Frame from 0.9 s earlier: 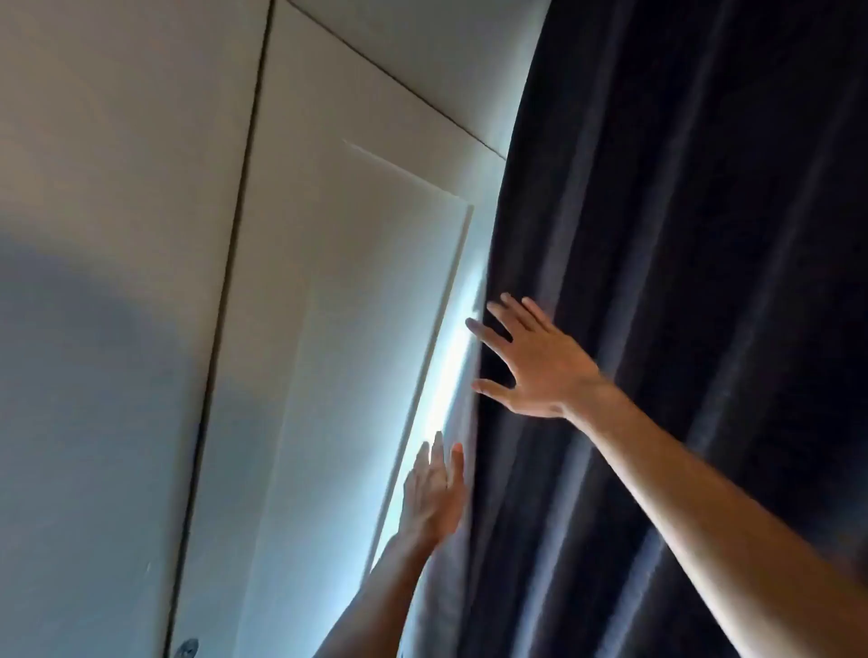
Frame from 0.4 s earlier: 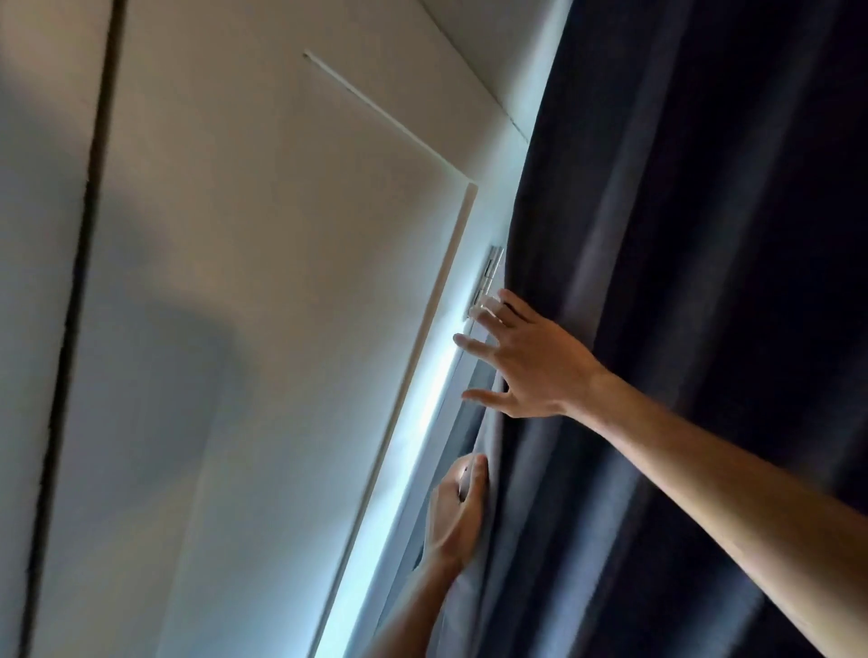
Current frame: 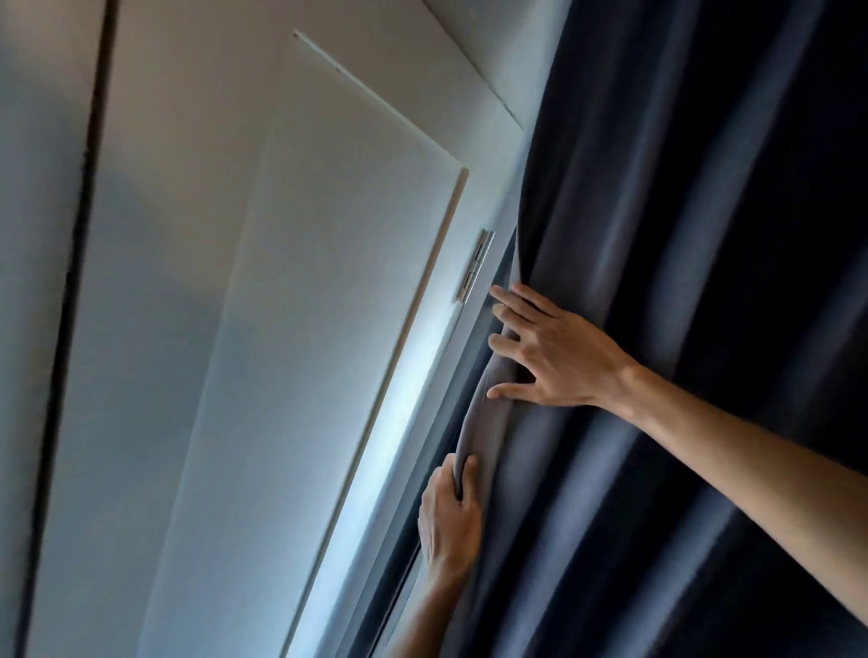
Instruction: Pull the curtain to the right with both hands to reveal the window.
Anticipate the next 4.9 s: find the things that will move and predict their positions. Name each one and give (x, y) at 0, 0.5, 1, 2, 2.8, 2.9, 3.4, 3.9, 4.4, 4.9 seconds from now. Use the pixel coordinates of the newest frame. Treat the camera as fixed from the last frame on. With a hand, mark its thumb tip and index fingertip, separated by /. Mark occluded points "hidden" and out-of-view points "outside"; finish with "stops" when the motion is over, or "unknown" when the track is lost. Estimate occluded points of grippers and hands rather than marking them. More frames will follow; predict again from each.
dark grey curtain: (678, 332) (661, 342) (615, 358) (843, 418) outside outside hidden hidden hidden hidden
left hand: (470, 456)/(473, 478) (435, 467)/(440, 467) (416, 464)/(428, 481) (499, 496)/(509, 511) (827, 630)/(735, 582) outside/(815, 619) outside unknown
right hand: (486, 388)/(505, 335) (464, 390)/(496, 335) (441, 374)/(477, 331) (552, 410)/(593, 367) outside outside outside unknown

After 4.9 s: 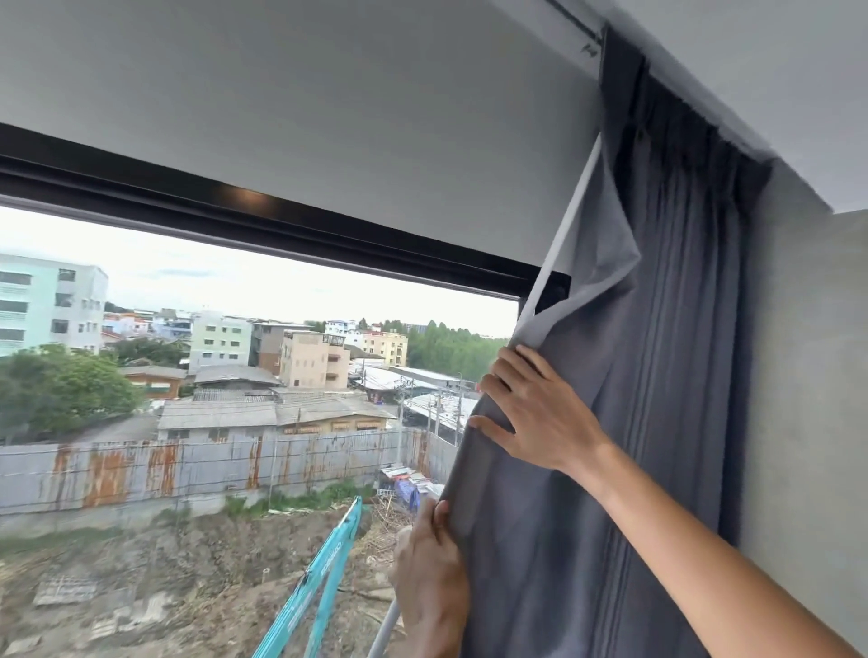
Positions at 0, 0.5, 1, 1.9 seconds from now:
dark grey curtain: (624, 380) (636, 380) (611, 408) (614, 449)
left hand: (437, 503)/(450, 517) (485, 513)/(491, 515) (485, 538)/(491, 561) (354, 569)/(355, 543)
right hand: (472, 414)/(493, 387) (506, 433)/(525, 405) (496, 469)/(513, 437) (467, 537)/(485, 483)

